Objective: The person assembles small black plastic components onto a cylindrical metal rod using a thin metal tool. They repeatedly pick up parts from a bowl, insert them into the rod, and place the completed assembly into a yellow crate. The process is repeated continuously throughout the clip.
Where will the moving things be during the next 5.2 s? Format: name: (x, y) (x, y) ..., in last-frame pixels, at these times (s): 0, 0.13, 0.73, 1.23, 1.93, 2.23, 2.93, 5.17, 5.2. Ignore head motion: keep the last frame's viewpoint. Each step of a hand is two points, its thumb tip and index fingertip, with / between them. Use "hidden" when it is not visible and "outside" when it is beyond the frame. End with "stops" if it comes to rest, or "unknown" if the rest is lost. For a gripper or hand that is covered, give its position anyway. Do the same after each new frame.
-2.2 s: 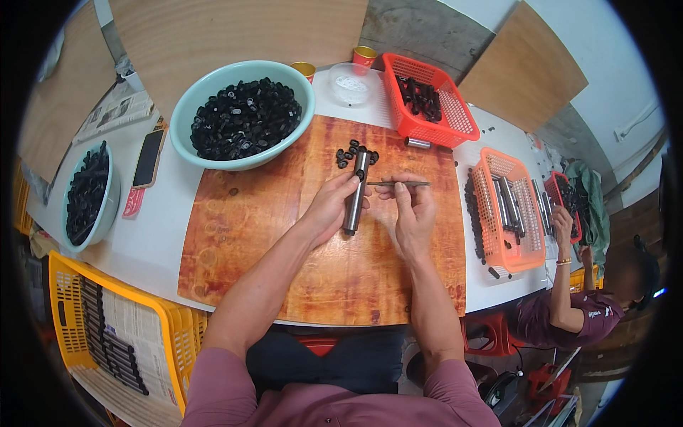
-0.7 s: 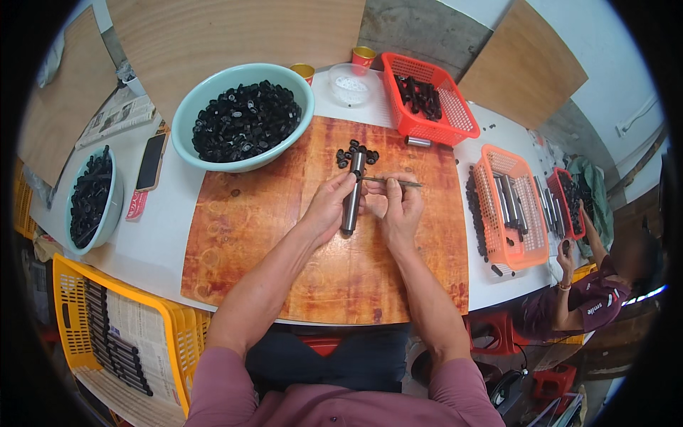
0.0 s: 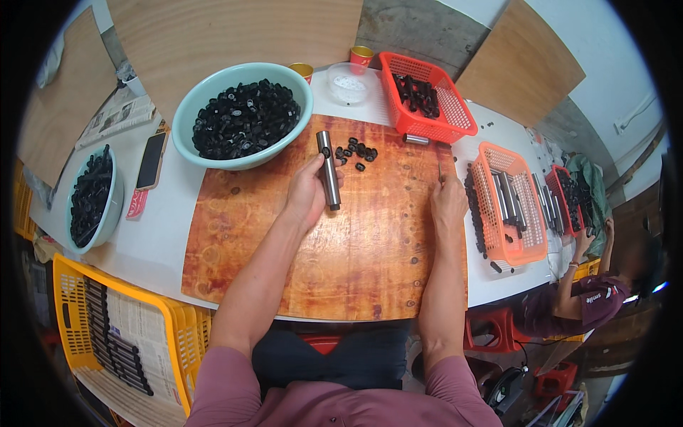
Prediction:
steel tube with black fittings: (329, 171) (330, 171) (336, 170) (340, 175) (351, 180) (350, 180) (361, 192) (360, 202) (360, 203)
thin metal tool: (440, 176) (432, 183) (432, 191) stops
small black oval plastic cap: (360, 167) (360, 167) (360, 165) (380, 179) (380, 182) (378, 183) (373, 178) hidden hidden
left hand: (320, 154)/(333, 157) (322, 157)/(333, 158) (332, 156)/(345, 152) (336, 163)/(346, 156) (347, 172)/(355, 161) (346, 172)/(355, 162) (360, 184)/(370, 171) (367, 186)/(376, 195) (366, 185)/(375, 195)
right hand: (437, 180)/(443, 179) (435, 183)/(440, 182) (361, 167)/(364, 162) (382, 179)/(384, 172) (379, 188)/(385, 173) (380, 192)/(383, 178) (375, 186)/(381, 174) (384, 173)/(386, 161) (384, 173)/(385, 161)

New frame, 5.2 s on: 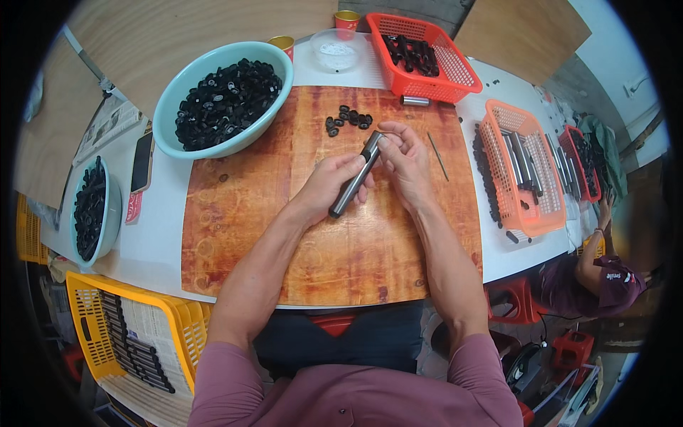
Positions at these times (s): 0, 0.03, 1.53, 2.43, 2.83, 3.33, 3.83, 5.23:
steel tube with black fittings: (356, 175) (356, 176) (351, 161) (348, 172) (341, 175) (347, 182) (355, 172) (116, 338)
left hand: (361, 156)/(373, 165) (360, 156)/(373, 165) (352, 173)/(348, 155) (352, 180)/(349, 166) (353, 181)/(349, 166) (355, 187)/(352, 171) (357, 179)/(353, 161) (115, 330)/(118, 330)
right hand: (380, 140)/(381, 126) (379, 141)/(380, 127) (372, 151)/(368, 143) (369, 151)/(370, 151) (351, 131)/(360, 138) (352, 136)/(361, 137) (372, 118)/(372, 132) (386, 112)/(385, 125)

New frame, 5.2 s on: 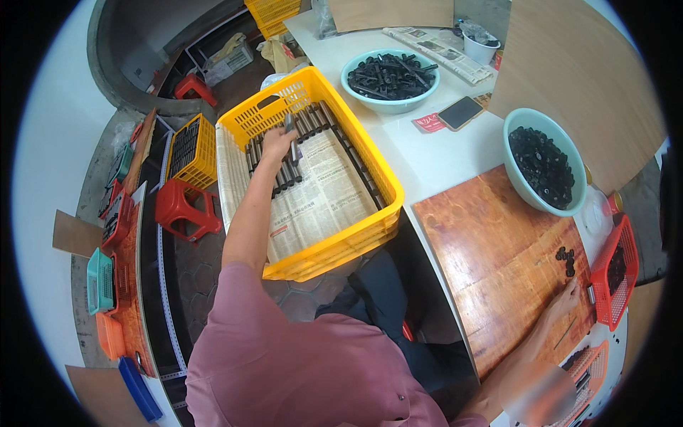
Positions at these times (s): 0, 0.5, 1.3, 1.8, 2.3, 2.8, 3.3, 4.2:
steel tube with black fittings: (291, 137) (302, 162) stops
left hand: (299, 134)/(299, 136) (301, 158)/(295, 158) (311, 175)/(304, 156) (312, 177)/(305, 159) (309, 181)/(300, 164) stops

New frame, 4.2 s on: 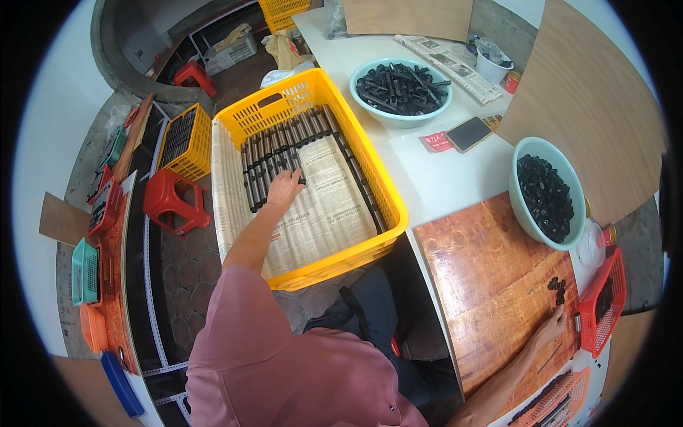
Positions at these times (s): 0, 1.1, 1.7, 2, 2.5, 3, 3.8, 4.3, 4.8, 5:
steel tube with black fittings: hidden hidden hidden hidden hidden hidden hidden (558, 410) (561, 412) (589, 379)
left hand: (302, 186)/(298, 171) (301, 185)/(298, 172) (302, 187)/(299, 170) (329, 175)/(325, 159) (522, 274)/(521, 263) (554, 307)/(556, 301) (555, 264)/(539, 274) (553, 265)/(539, 274) (554, 268)/(540, 276) (553, 275)/(546, 284)
right hand: (563, 305)/(553, 311) (563, 306)/(554, 311) (562, 305)/(552, 311) (562, 304)/(552, 310) (562, 302)/(554, 307) (565, 304)/(554, 308) (557, 305)/(554, 306) (571, 408)/(570, 410) (551, 416)/(548, 419) (574, 385)/(572, 380)

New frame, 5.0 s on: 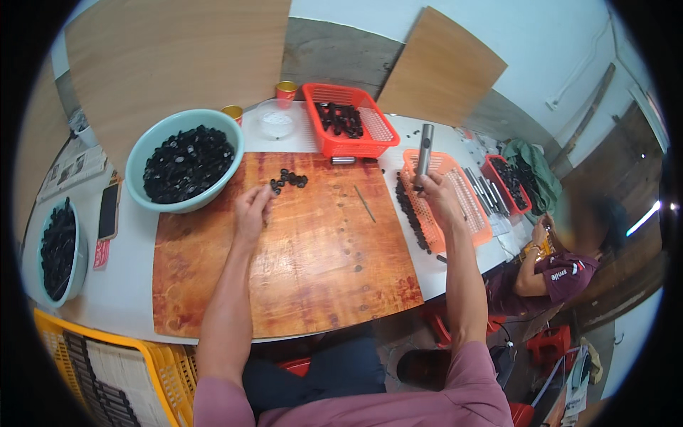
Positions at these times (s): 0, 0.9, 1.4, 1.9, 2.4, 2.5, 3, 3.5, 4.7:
steel tube with black fittings: (424, 157) (285, 199) (269, 194) (269, 195) (279, 201) (279, 202) (282, 205) (287, 207) (297, 213)
small black oval plastic cap: hidden hidden (318, 195) (310, 194) (309, 198) (311, 202) (314, 203) (314, 204) (301, 198)
left hand: (268, 186)/(275, 197) (285, 191)/(290, 185) (265, 184)/(273, 183) (266, 184)/(273, 181) (279, 193)/(284, 185) (279, 193)/(285, 185) (281, 196)/(288, 188) (286, 198)/(292, 191) (296, 201)/(302, 188)
right hand: (420, 177)/(413, 178) (293, 220)/(285, 216) (320, 196)/(320, 188) (310, 198)/(314, 190) (311, 198)/(314, 195) (315, 198)/(317, 193) (315, 208)/(315, 198) (316, 206)/(319, 198) (305, 204)/(304, 193)

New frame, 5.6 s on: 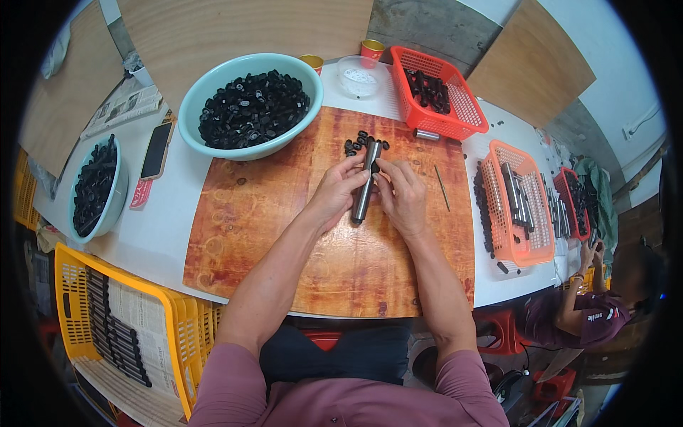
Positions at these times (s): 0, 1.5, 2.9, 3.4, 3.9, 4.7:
steel tube with black fittings: (365, 183) (359, 200) (367, 180) (364, 187) (359, 193) (356, 194)
left hand: (367, 171)/(372, 154) (370, 172)/(380, 186) (368, 189)/(371, 172) (364, 196)/(370, 178) (361, 201)/(371, 183) (366, 201)/(366, 187)
right hand: (380, 175)/(381, 161) (379, 168)/(377, 159) (388, 167)/(384, 163) (380, 181)/(375, 168) (384, 192)/(379, 180) (370, 150)/(376, 153)

